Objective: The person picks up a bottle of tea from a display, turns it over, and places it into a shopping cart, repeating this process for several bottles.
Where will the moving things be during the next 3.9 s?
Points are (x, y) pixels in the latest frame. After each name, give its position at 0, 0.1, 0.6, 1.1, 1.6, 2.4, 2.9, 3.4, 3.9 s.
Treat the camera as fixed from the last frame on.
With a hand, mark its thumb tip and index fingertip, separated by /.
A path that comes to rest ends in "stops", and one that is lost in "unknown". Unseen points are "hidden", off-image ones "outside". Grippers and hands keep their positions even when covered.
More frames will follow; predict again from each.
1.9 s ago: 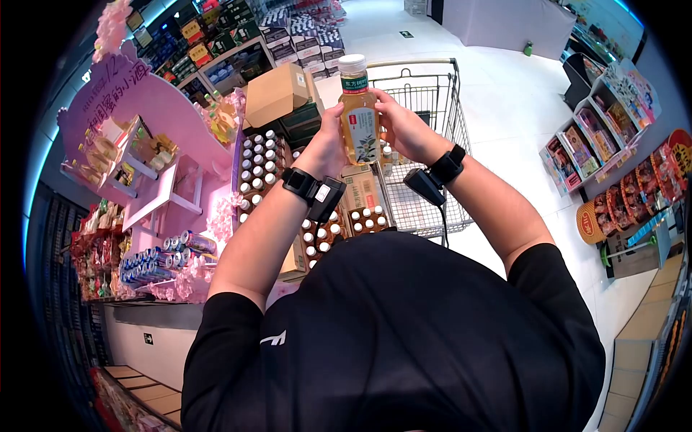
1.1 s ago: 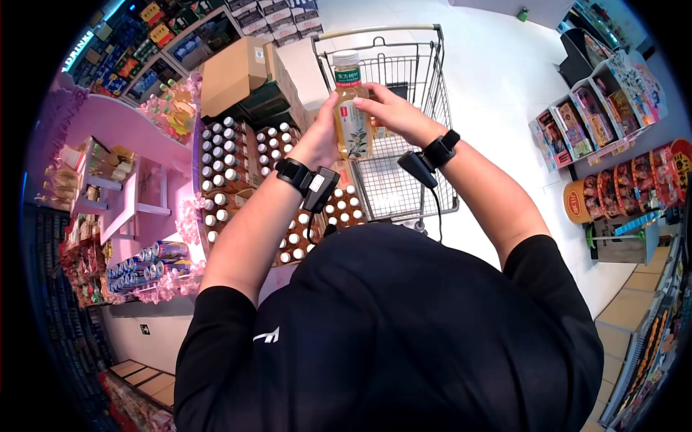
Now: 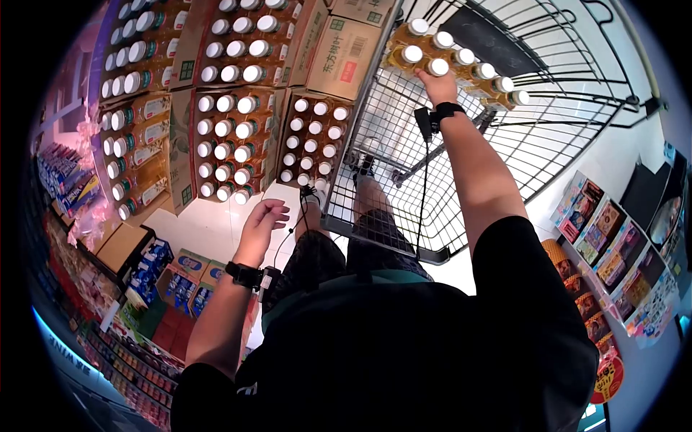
white-capped tea bottle: (145, 137) (145, 137) (145, 137) (133, 164) (116, 415) outside outside (412, 334) (465, 129)
left hand: (276, 206)/(283, 201) (268, 207)/(275, 203) (135, 160)/(131, 160) (119, 159)/(112, 153) unknown
right hand: (415, 68)/(430, 64) (414, 66)/(435, 60) (429, 110)/(438, 105) (439, 208)/(437, 197) (152, 430)/(115, 415) unknown

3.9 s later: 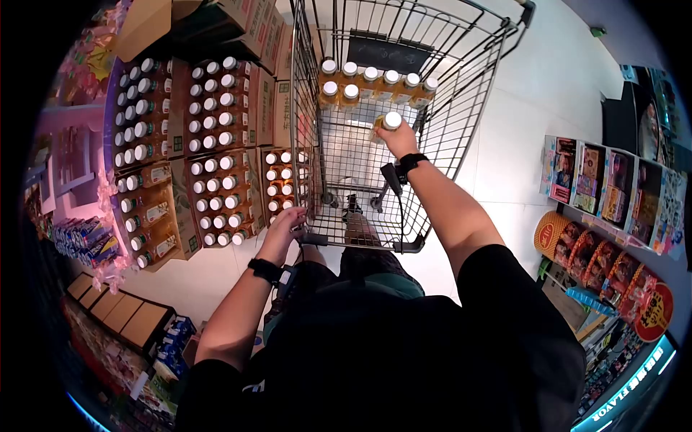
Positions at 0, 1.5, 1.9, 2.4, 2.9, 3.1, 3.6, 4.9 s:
white-capped tea bottle: (386, 126) (371, 103) stops
white-capped tea bottle: (149, 177) (133, 202) (98, 398) hidden outside hidden outside (395, 113)
left hand: (292, 209)/(303, 207) (122, 199)/(116, 198) unknown
right hand: (376, 126)/(388, 117) (372, 195)/(378, 182) (161, 414)/(134, 397) unknown

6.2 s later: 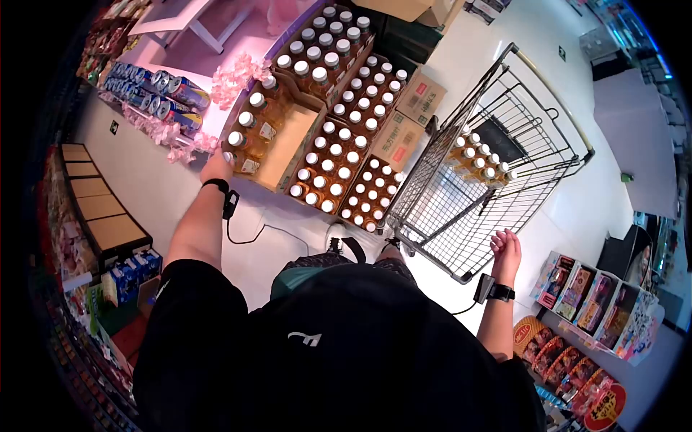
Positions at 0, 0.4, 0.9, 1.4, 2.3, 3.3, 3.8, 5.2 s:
white-capped tea bottle: (242, 163) (231, 167) (289, 277) (490, 332) (482, 291) (498, 189) (491, 184) (492, 186)
white-capped tea bottle: (250, 146) (250, 146) (250, 146) (250, 146) (250, 146) (250, 146) (250, 146) (262, 168)
left hand: (232, 158)/(221, 149) (238, 162)/(231, 154) (287, 246)/(285, 201) (491, 350)/(516, 289) (456, 301)/(488, 261) (284, 277)/(280, 276) (289, 260)/(286, 259) (244, 152)/(240, 137)
right hand: (510, 232)/(505, 227) (486, 243)/(481, 238) (347, 269)/(378, 206) (478, 363)/(516, 309) (480, 301)/(506, 274) (492, 183)/(501, 181) (486, 182)/(498, 177) (389, 207)/(391, 180)

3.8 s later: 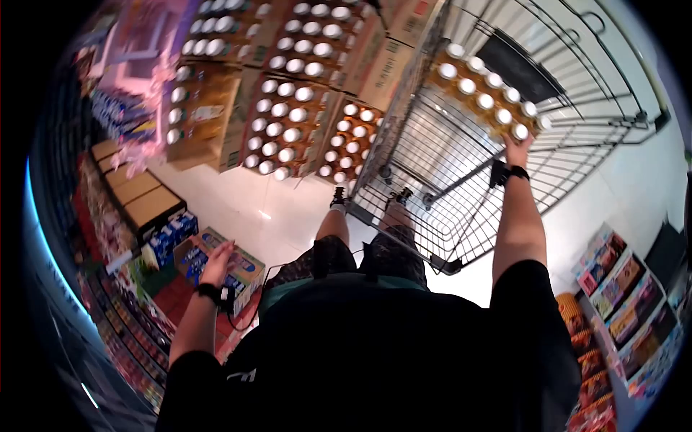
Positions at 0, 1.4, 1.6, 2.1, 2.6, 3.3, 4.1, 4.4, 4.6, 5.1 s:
white-capped tea bottle: (194, 132) (135, 204) (118, 264) (127, 328) (162, 349) (185, 350) (404, 262) (502, 205) (520, 169) (525, 154)
left hand: (228, 244)/(232, 240) (113, 203)/(110, 190) (77, 262)/(77, 238) (80, 334)/(105, 296) (106, 337)/(189, 339) (133, 338)/(219, 340) (408, 233)/(422, 219) (405, 214)/(406, 203) (335, 207)/(342, 202) (292, 244)/(299, 238)
right hand: (504, 130)/(524, 123) (170, 255)/(163, 225) (105, 289)/(90, 249) (102, 370)/(93, 345) (126, 405)/(119, 376) (173, 396)/(159, 359) (391, 286)/(421, 250) (500, 199)/(515, 191) (518, 161)/(530, 159) (518, 145)/(531, 144)

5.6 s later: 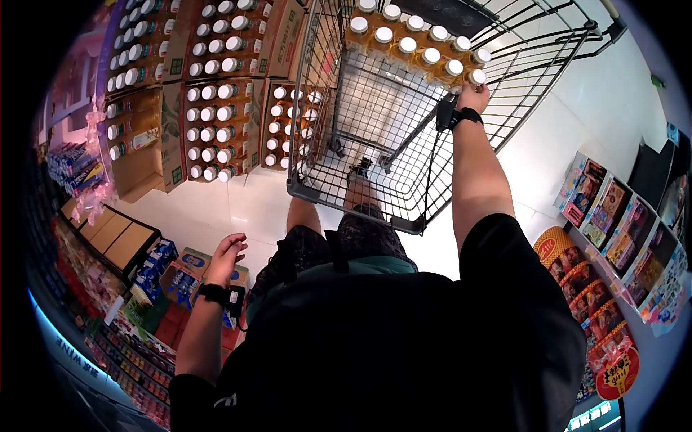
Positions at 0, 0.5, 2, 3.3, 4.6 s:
white-capped tea bottle: (136, 141) (136, 141) (126, 162) (198, 343) (358, 53)
left hand: (238, 240)/(243, 233) (239, 246)/(243, 238) (114, 159)/(121, 160) (147, 375)/(190, 292) (191, 182)/(200, 174)
right hand: (463, 78)/(477, 80) (428, 83)/(428, 76) (319, 261)/(315, 242) (173, 398)/(168, 367) (339, 51)/(359, 38)

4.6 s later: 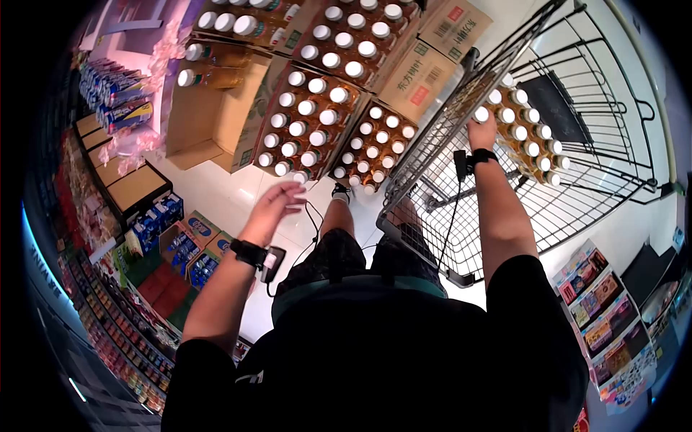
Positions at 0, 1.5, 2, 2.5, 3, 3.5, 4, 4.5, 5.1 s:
white-capped tea bottle: (213, 78) (161, 278) outside (374, 429) (501, 289) (497, 149) (489, 137) stops
white-capped tea bottle: (220, 55) (220, 55) (220, 55) (220, 55) (220, 55) (220, 55) (220, 55) (219, 55) (205, 82)
left hand: (289, 188)/(298, 181) (108, 393)/(79, 340) outside outside/(409, 395) (491, 277)/(492, 236) (378, 196)/(378, 200) (346, 212)/(347, 213) (202, 54)/(199, 56) (183, 81)/(182, 76)
right hand: (462, 111)/(481, 106) (159, 353)/(133, 328) outside outside (525, 309)/(546, 281) (493, 147)/(506, 141) (480, 131)/(500, 124) (490, 211)/(494, 206) (463, 276)/(472, 265)

